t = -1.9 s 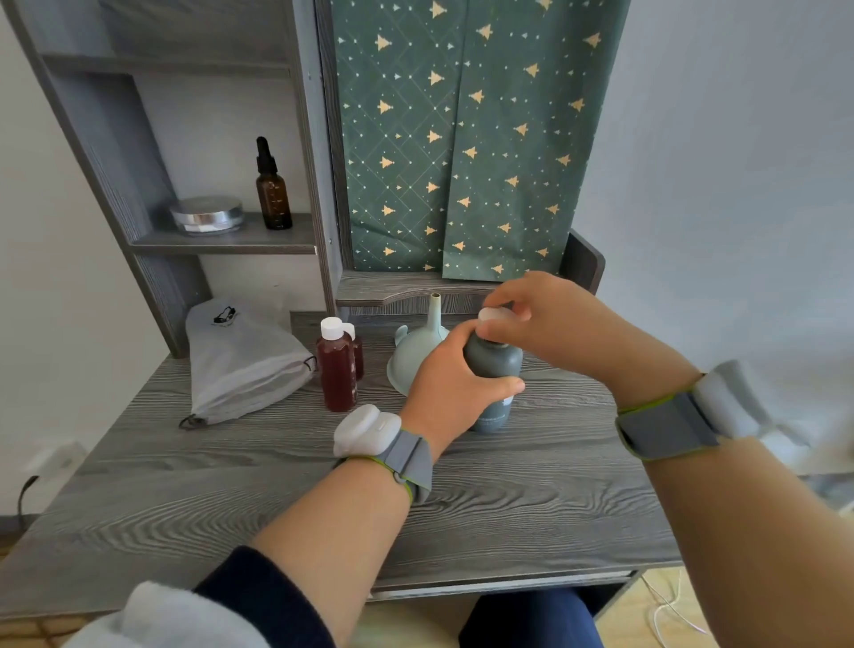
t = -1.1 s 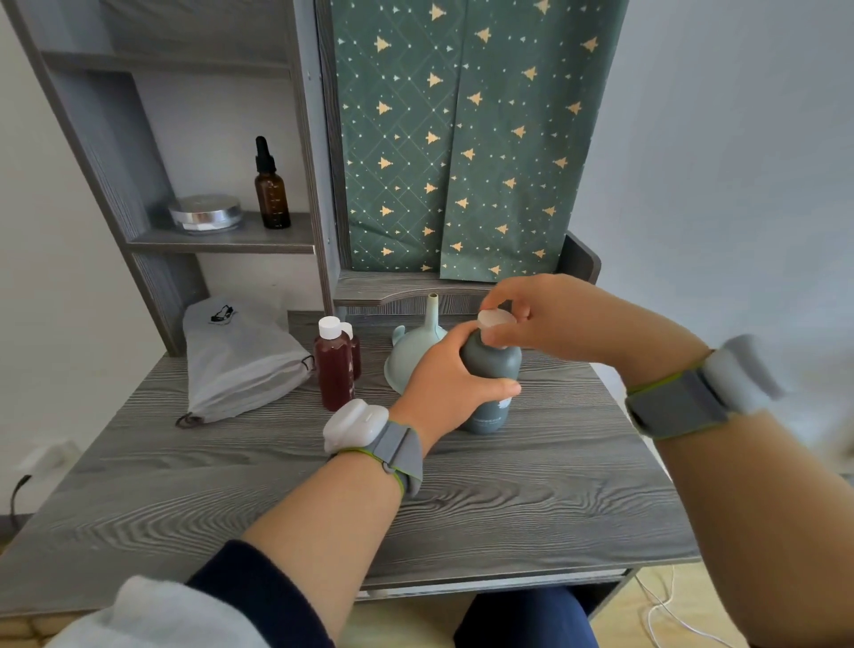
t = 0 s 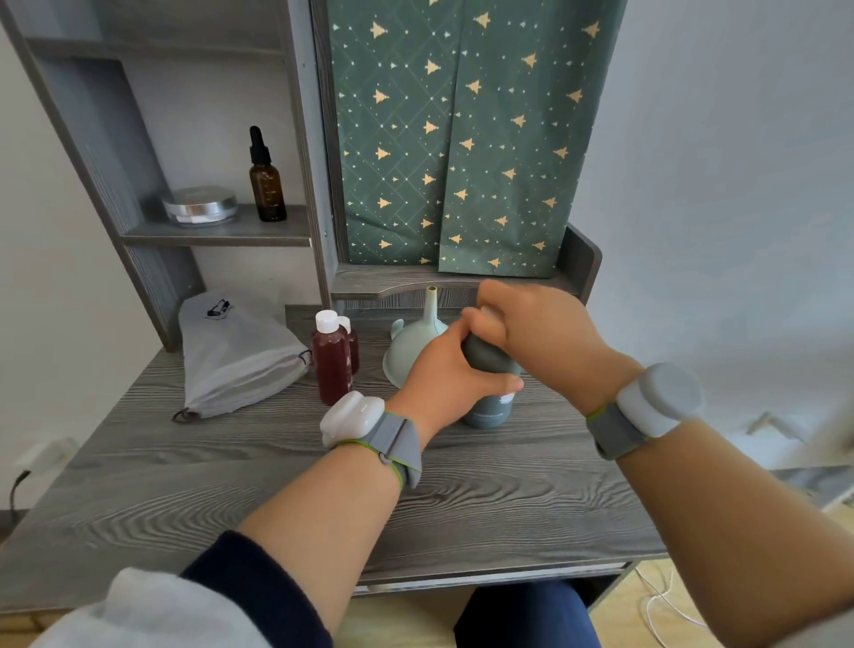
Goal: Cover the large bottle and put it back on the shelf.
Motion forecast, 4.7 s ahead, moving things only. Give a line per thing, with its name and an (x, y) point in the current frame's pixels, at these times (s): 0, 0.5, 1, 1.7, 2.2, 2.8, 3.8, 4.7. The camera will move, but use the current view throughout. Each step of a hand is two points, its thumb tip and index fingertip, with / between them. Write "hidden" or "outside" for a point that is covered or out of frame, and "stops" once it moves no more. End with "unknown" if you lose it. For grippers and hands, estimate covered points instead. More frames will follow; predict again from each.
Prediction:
large gray-blue bottle with white cap: (490, 367) (489, 368) (484, 361) (486, 356) (515, 319) (541, 238) (532, 234) (532, 234)
left hand: (520, 382)/(499, 333) (514, 368)/(493, 321) (515, 372)/(483, 324) (492, 374)/(469, 354) (516, 381)/(473, 325) (457, 355)/(468, 335) (428, 347)/(438, 325) (245, 388)/(224, 351)
right hand: (468, 307)/(490, 306) (479, 298)/(503, 309) (460, 306)/(494, 306) (455, 334)/(504, 320) (515, 271)/(527, 288) (542, 192)/(553, 202) (557, 176)/(581, 160) (375, 331)/(365, 295)

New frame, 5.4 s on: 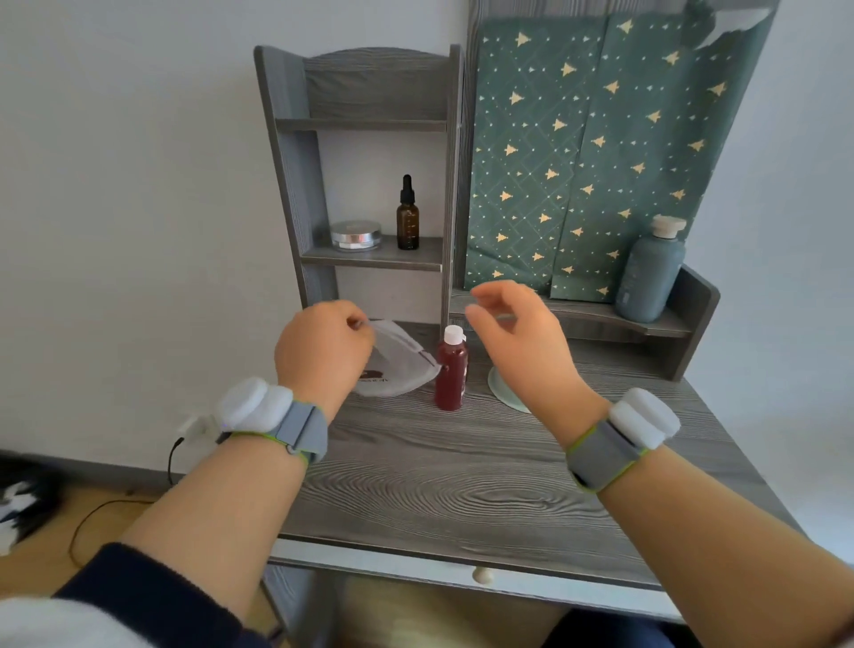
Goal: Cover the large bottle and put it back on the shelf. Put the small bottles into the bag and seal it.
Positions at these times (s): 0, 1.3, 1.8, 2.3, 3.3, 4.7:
translucent drawstring bag with bear print: (390, 361) (438, 425) (444, 419) (482, 397) (429, 437) (434, 430)
small red bottle with white cap: (451, 370) (451, 370) (451, 370) (523, 220) (446, 387) hidden
left hand: (356, 319)/(367, 321) (416, 341)/(414, 349) (425, 330)/(420, 339) (467, 313)/(461, 322) (424, 339)/(427, 346) (404, 358)/(404, 366)
right hand: (473, 306)/(471, 291) (481, 357)/(474, 346) (475, 354)/(471, 347) (526, 222)/(526, 197) (446, 393)/(450, 391) (454, 363)/(476, 331)

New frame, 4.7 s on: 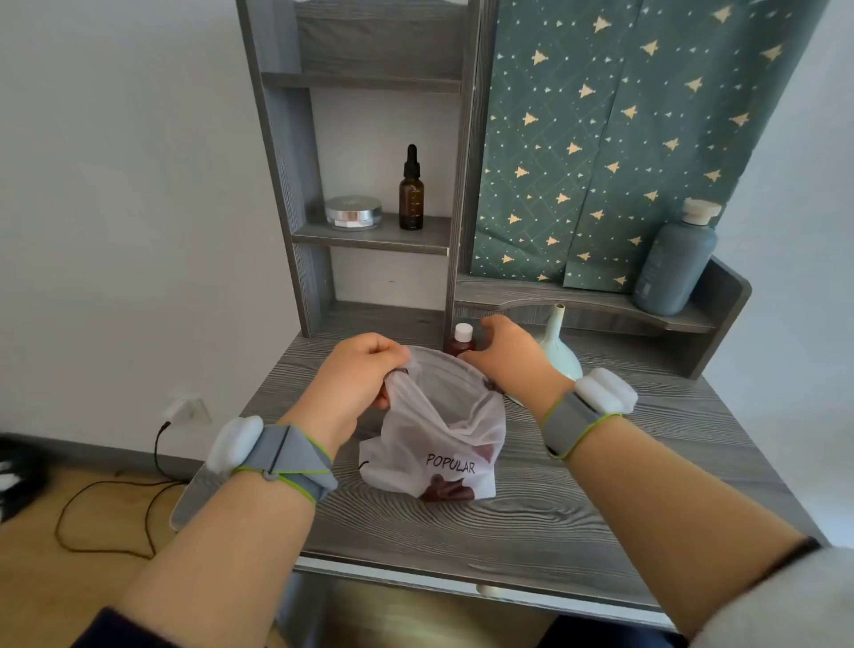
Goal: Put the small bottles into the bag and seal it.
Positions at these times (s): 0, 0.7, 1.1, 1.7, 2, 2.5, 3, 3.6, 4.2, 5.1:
translucent drawstring bag with bear print: (438, 430) (439, 429) (442, 426) (432, 435) (432, 437) (437, 425) (440, 426) (501, 369) (525, 367) (527, 366)
small red bottle with white cap: (460, 346) (464, 343) (475, 300) (465, 389) (456, 397) hidden hidden hidden hidden hidden
left hand: (406, 350)/(406, 360) (415, 351)/(417, 354) (420, 350)/(423, 347) (413, 355)/(423, 342) (412, 352)/(416, 338) (400, 341)/(408, 344) (427, 356)/(428, 354) (467, 299)/(466, 305) (490, 292)/(494, 298) (465, 272)/(468, 261)
right hand: (460, 356)/(483, 321) (459, 352)/(467, 338) (455, 303)/(469, 274) (445, 387)/(442, 367) (438, 394)/(435, 373) (468, 393)/(474, 341) (491, 388)/(499, 386) (554, 307)/(566, 307) (580, 303)/(588, 302) (622, 275)/(607, 272)

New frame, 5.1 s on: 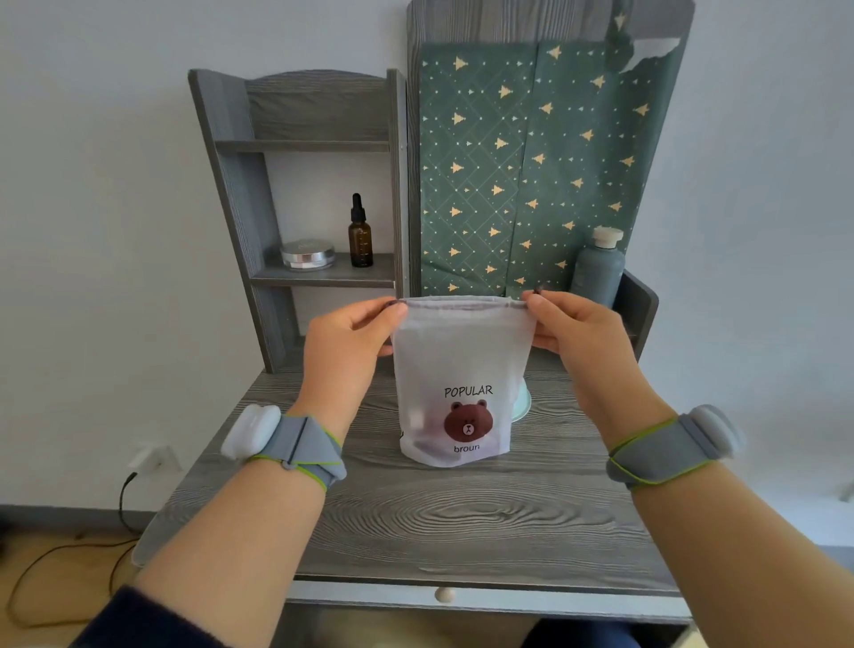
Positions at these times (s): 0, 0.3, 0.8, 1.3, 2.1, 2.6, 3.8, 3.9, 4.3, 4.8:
translucent drawstring bag with bear print: (459, 381) (458, 382) (458, 383) (458, 388) (457, 386) (457, 390) (456, 389) (455, 386) (463, 332) (470, 243)
left hand: (399, 302)/(400, 292) (382, 299)/(395, 302) (346, 287)/(349, 312) (365, 304)/(352, 318) (411, 306)/(386, 334) (401, 312)/(376, 325) (445, 373)/(451, 387) (445, 364)/(452, 376) (447, 311)/(448, 317) (440, 259)/(441, 281)
right hand: (532, 296)/(522, 295) (536, 290)/(528, 295) (571, 276)/(568, 282) (568, 291)/(568, 275) (511, 294)/(513, 334) (542, 302)/(556, 329) (475, 375)/(478, 352) (467, 377)/(469, 358) (476, 339)/(473, 324) (485, 253)/(485, 244)

